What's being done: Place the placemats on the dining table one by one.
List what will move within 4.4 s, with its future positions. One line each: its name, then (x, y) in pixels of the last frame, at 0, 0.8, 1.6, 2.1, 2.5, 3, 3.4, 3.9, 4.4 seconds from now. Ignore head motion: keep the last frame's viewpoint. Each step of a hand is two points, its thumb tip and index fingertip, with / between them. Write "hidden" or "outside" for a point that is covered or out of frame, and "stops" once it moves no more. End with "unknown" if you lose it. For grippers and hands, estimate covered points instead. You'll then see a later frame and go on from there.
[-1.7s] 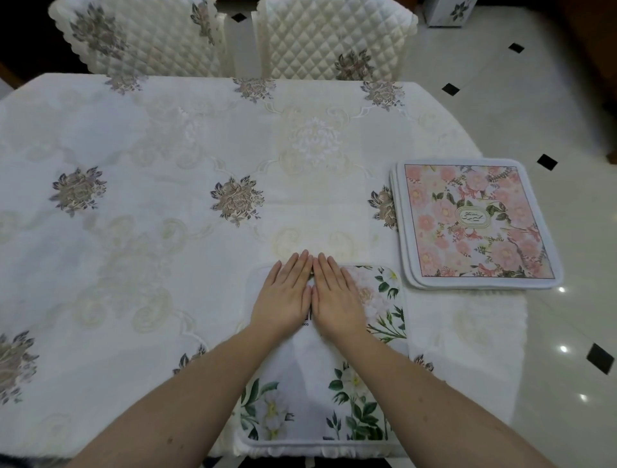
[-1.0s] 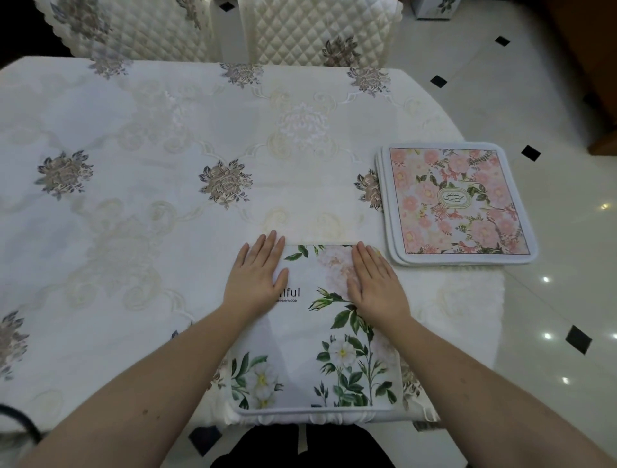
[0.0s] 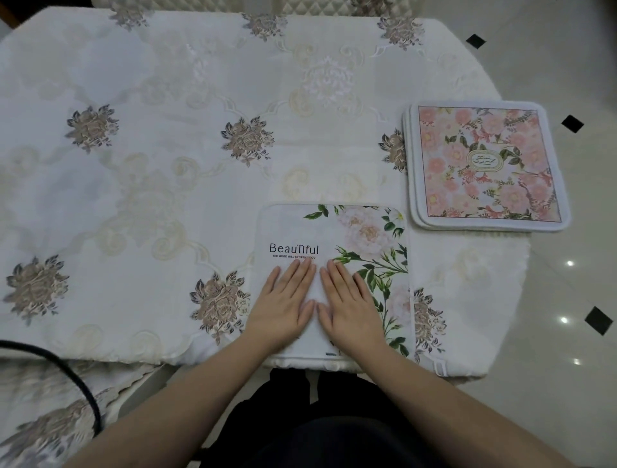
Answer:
left hand: (309, 298)/(308, 267) (266, 300)/(262, 270) (442, 269)/(442, 215) (579, 318)/(576, 260) outside outside outside outside outside
right hand: (321, 301)/(328, 271) (384, 310)/(399, 278) (528, 322)/(576, 288) outside outside outside outside outside outside

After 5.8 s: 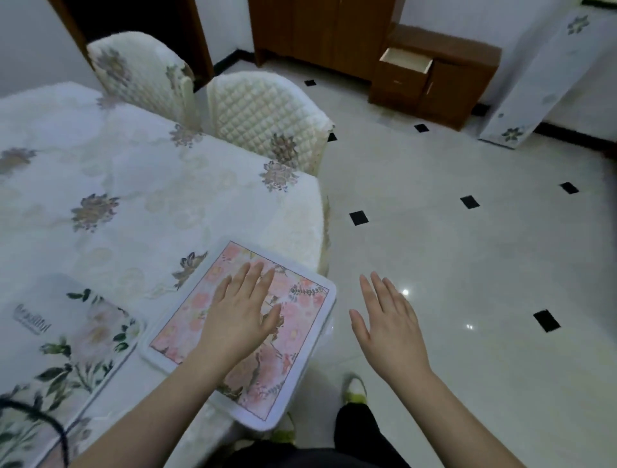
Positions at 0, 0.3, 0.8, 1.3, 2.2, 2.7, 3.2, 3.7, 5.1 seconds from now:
pink floral placemat: (246, 323) (246, 323) (246, 323) (246, 323) (246, 323) (246, 323) (246, 316) (246, 314) (306, 250)
left hand: (277, 303)/(266, 273) (261, 297)/(244, 276) (213, 328)/(185, 314) (200, 366)/(173, 357) (242, 357)/(211, 361) (250, 365)/(204, 362) (238, 362)/(187, 368) (222, 360)/(185, 351) (251, 287)/(215, 268)
right hand: (355, 309)/(364, 285) (326, 279)/(320, 249) (275, 279)/(269, 252) (253, 293)/(244, 271) (272, 282)/(256, 266) (275, 290)/(255, 265) (275, 288)/(262, 259) (272, 264)/(261, 240) (356, 223)/(352, 189)

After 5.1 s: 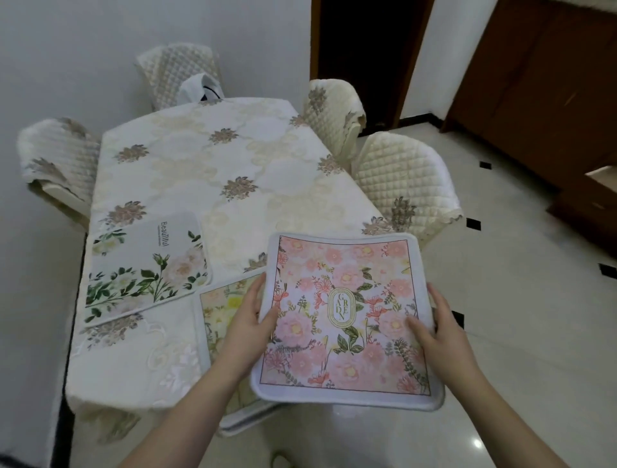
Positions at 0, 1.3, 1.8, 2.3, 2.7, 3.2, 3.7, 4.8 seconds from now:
pink floral placemat: (342, 308) (590, 275) (569, 230) (560, 189) (497, 167) (423, 160) (384, 164) (349, 201)
left hand: (279, 305)/(266, 273) (528, 244)/(526, 215) (519, 206)/(516, 181) (522, 175)/(510, 155) (467, 160)/(455, 143) (395, 167)/(379, 154) (365, 179)/(346, 169) (365, 226)/(349, 234)
right hand: (407, 317)/(424, 282) outside outside outside (543, 164)/(541, 147) (460, 143)/(454, 127) (410, 139)/(401, 125) (348, 162)/(334, 161)

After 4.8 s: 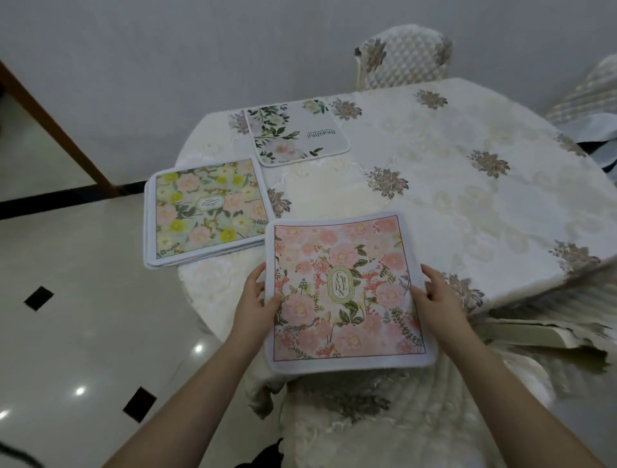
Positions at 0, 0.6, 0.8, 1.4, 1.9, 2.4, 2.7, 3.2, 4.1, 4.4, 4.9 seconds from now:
left hand: (281, 290)/(267, 262) (297, 292)/(280, 268) (300, 293)/(282, 269) (295, 293)/(287, 274) (313, 251)/(309, 237) (321, 243)/(314, 228) (327, 244)/(315, 224) (304, 255)/(290, 237) (337, 300)/(326, 275) (321, 315)/(308, 288) (348, 312)/(331, 291)
right hand: (412, 285)/(414, 265) (410, 268)/(406, 255) (408, 262)/(403, 250) (400, 263)/(405, 247) (332, 237)/(326, 223) (327, 242)/(323, 227) (334, 240)/(332, 219) (371, 236)/(370, 215) (359, 287)/(355, 262) (386, 283)/(385, 258) (367, 302)/(365, 277)

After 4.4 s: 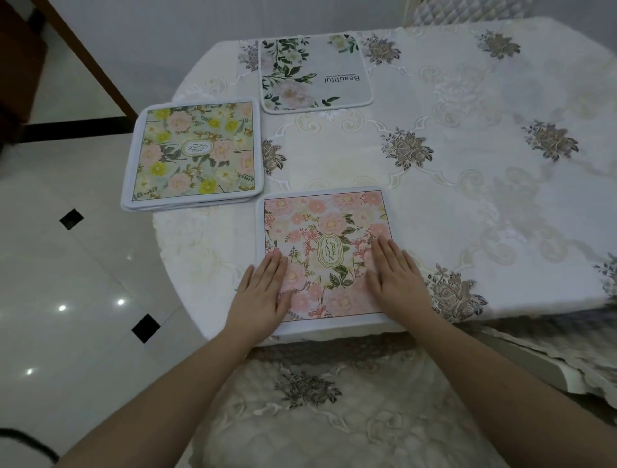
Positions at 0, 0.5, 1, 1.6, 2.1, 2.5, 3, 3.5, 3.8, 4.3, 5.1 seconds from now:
left hand: (288, 289)/(281, 258) (313, 293)/(305, 266) (291, 310)/(286, 279) (249, 321)/(238, 292) (91, 436)/(91, 374) outside outside outside outside outside outside
right hand: (370, 269)/(377, 239) (338, 287)/(347, 258) (380, 292)/(388, 261) (359, 285)/(366, 262) (202, 364)/(217, 314) outside/(35, 415) outside outside outside outside (23, 110)/(62, 103)

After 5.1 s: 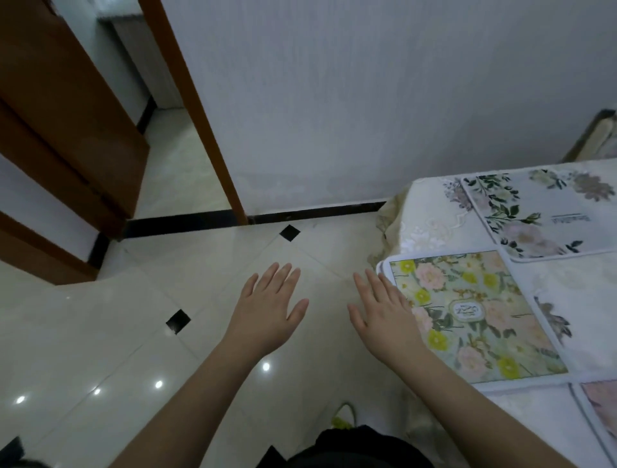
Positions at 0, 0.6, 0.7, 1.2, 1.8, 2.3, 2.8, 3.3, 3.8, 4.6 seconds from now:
green and yellow floral placemat: (467, 311) (467, 311) (467, 311) (467, 311) (467, 311) (467, 311) (467, 311) (467, 310) (475, 302) (498, 296)
left hand: (304, 298)/(296, 261) (377, 242)/(378, 225) (383, 234)/(386, 219) (420, 247)/(433, 243) (448, 277)/(464, 270) (439, 285)/(454, 277) (431, 281)/(451, 276) (442, 278)/(443, 270) (452, 252)/(476, 241) (465, 245)/(486, 224)
right hand: (353, 304)/(359, 281) (409, 257)/(425, 242) (412, 251)/(430, 238) (447, 288)/(484, 290) (465, 339)/(499, 357) (467, 341)/(490, 365) (468, 344)/(506, 363) (469, 340)/(507, 361) (502, 361)/(538, 381) (537, 365)/(589, 378)

